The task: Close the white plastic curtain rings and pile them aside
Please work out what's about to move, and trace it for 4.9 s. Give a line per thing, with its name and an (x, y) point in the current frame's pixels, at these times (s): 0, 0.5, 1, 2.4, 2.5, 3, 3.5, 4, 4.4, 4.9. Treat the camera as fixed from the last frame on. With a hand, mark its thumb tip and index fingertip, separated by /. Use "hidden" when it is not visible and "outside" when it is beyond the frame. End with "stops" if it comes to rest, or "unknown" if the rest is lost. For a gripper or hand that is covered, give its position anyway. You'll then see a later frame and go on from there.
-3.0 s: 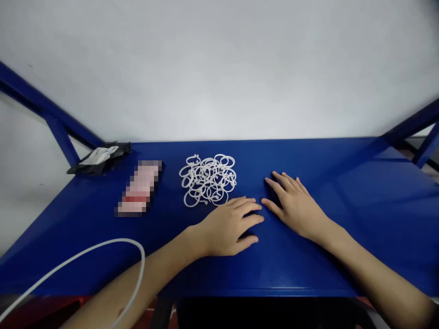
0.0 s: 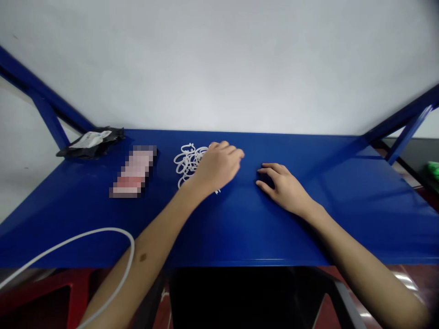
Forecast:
white plastic curtain ring: hidden (223, 170) (248, 171) (254, 187) (255, 186) (253, 182) (258, 185) (255, 177) (253, 182) (253, 184)
left hand: (238, 159)/(241, 160) (215, 172)/(220, 176) (237, 176)/(241, 177) (250, 181)/(251, 178) (250, 180)/(248, 179) (251, 179)/(250, 179) (253, 183)/(252, 180) (250, 177)/(252, 177) (249, 179)/(251, 181) (249, 181)/(250, 187)
right hand: (259, 181)/(257, 172) (257, 184)/(257, 172) (249, 188)/(249, 168) (256, 181)/(246, 178) (256, 180)/(247, 175) (255, 183)/(253, 178) (257, 179)/(258, 180) (258, 180)/(255, 177) (255, 183)/(254, 186) (255, 187)/(253, 189)

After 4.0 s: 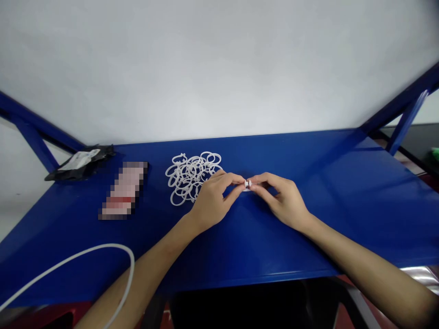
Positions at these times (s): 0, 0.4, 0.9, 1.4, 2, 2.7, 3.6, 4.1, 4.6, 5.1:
white plastic curtain ring: (248, 186) (247, 191) (246, 193) (275, 166) stops
white plastic curtain ring: hidden hidden hidden (217, 174) (250, 184) (247, 191) (246, 192) (248, 194) (269, 168) (275, 171)
left hand: (243, 185)/(245, 184) (243, 187)/(245, 189) (242, 190)/(244, 196) (219, 178)/(218, 175) (240, 184)/(242, 186) (243, 189)/(246, 191) (243, 190)/(244, 193) (242, 190)/(243, 200) (222, 172)/(222, 165) (206, 164)/(206, 165)
right hand: (252, 187)/(249, 184) (250, 191)/(249, 194) (249, 195)/(248, 197) (272, 169)/(275, 169) (253, 190)/(248, 183) (251, 192)/(250, 195) (250, 195)/(246, 196) (252, 195)/(247, 201) (263, 172)/(266, 173) (267, 171)/(269, 169)

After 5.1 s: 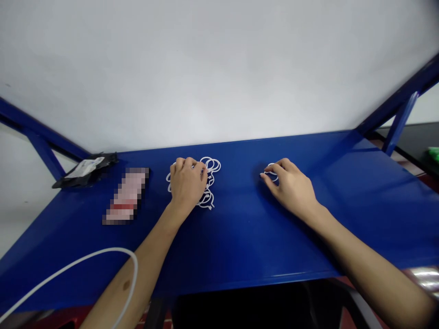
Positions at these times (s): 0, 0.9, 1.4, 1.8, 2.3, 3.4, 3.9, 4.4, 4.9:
white plastic curtain ring: hidden hidden (205, 166) (240, 183) (243, 185) (249, 180) (263, 172) stops
left hand: (205, 168)/(205, 169) (206, 169)/(206, 167) (206, 167)/(207, 169) (236, 187)/(238, 191) (238, 188)/(242, 183) (229, 181)/(230, 175) (212, 174)/(214, 168) stops
right hand: (264, 174)/(267, 171) (256, 182)/(257, 179) (255, 183)/(256, 180) (248, 197)/(241, 187) (252, 189)/(249, 188) (250, 187)/(250, 188) (261, 176)/(263, 173) (259, 178)/(260, 174) (254, 183)/(254, 177)

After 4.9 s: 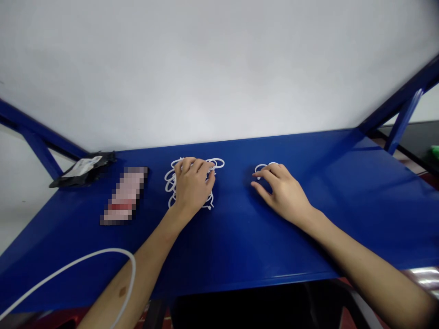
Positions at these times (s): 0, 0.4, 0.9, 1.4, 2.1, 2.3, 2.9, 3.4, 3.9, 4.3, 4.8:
white plastic curtain ring: (215, 164) (245, 187) (244, 187) (244, 195) (256, 176) stops
white plastic curtain ring: hidden hidden hidden hidden hidden (212, 175) (243, 189) (242, 194) (243, 199) (264, 175) (264, 187)
left hand: (213, 170)/(216, 167) (234, 187)/(238, 187) (235, 184)/(239, 183) (238, 188)/(242, 193) (213, 179)/(210, 180) (213, 179)/(213, 183) (238, 190)/(238, 198) (238, 189)/(239, 192) (238, 193)/(239, 198) (223, 180)/(217, 170) (225, 182)/(227, 174)
right hand: (254, 183)/(254, 176) (252, 191)/(246, 188) (251, 189)/(249, 185) (250, 193)/(249, 199) (259, 178)/(259, 174) (257, 179)/(257, 176) (250, 187)/(245, 183) (247, 191)/(244, 192) (247, 196)/(244, 199) (264, 169)/(263, 169) (265, 168)/(263, 164)

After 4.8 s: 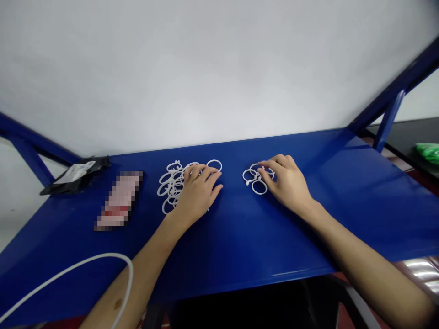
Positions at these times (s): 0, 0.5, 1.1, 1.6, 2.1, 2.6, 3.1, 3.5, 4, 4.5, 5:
white plastic curtain ring: (214, 166) (238, 190) (237, 192) (238, 192) (261, 181) hidden hidden hidden hidden hidden hidden
white plastic curtain ring: hidden hidden hidden hidden hidden (194, 170) (195, 169) (196, 170) (206, 175) (225, 187) (232, 186)
white plastic curtain ring: hidden hidden hidden hidden hidden hidden hidden (201, 182) (211, 187) (219, 190) (210, 184)
left hand: (220, 184)/(223, 175) (235, 194)/(239, 191) (234, 190)/(237, 193) (235, 192)/(238, 190) (197, 174)/(202, 175) (192, 163)/(191, 163) (194, 162)/(194, 159) (197, 163)/(198, 160) (204, 167)/(206, 165) (221, 178)/(224, 176) (208, 173)/(210, 174)
right hand: (259, 169)/(257, 165) (242, 193)/(239, 191) (245, 192)/(242, 195) (244, 193)/(240, 194) (260, 171)/(260, 167) (249, 182)/(248, 177) (246, 187)/(244, 182) (245, 189)/(243, 184) (245, 189)/(242, 184) (229, 203)/(228, 197) (237, 198)/(231, 195)

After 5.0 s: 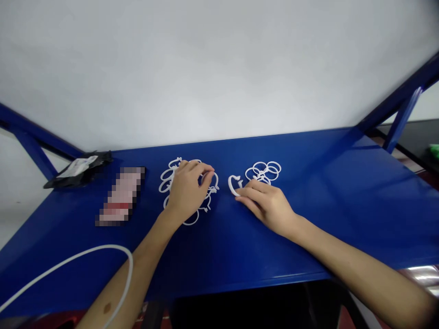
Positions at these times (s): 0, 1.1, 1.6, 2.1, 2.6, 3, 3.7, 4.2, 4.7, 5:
white plastic curtain ring: (235, 186) (239, 193) (241, 197) (270, 172) (271, 174) stops
white plastic curtain ring: (212, 182) (208, 181) (208, 181) (208, 181) (210, 182) (223, 176) (240, 195) (261, 173) (266, 172) (266, 172)
left hand: (210, 171)/(212, 172) (237, 190)/(240, 190) (234, 194)/(243, 195) (206, 175)/(213, 173) (214, 183)/(212, 185) (223, 182)/(225, 182) (235, 191)/(239, 195) (218, 183)/(225, 176) (213, 186)/(215, 183) (214, 184)/(215, 182)
right hand: (239, 198)/(233, 194) (245, 191)/(243, 191) (249, 199)/(244, 204) (269, 163)/(265, 165) (272, 164)/(268, 164) (256, 178)/(251, 170) (248, 194)/(246, 200) (262, 169)/(257, 170) (269, 163)/(268, 161) (265, 166)/(264, 164)

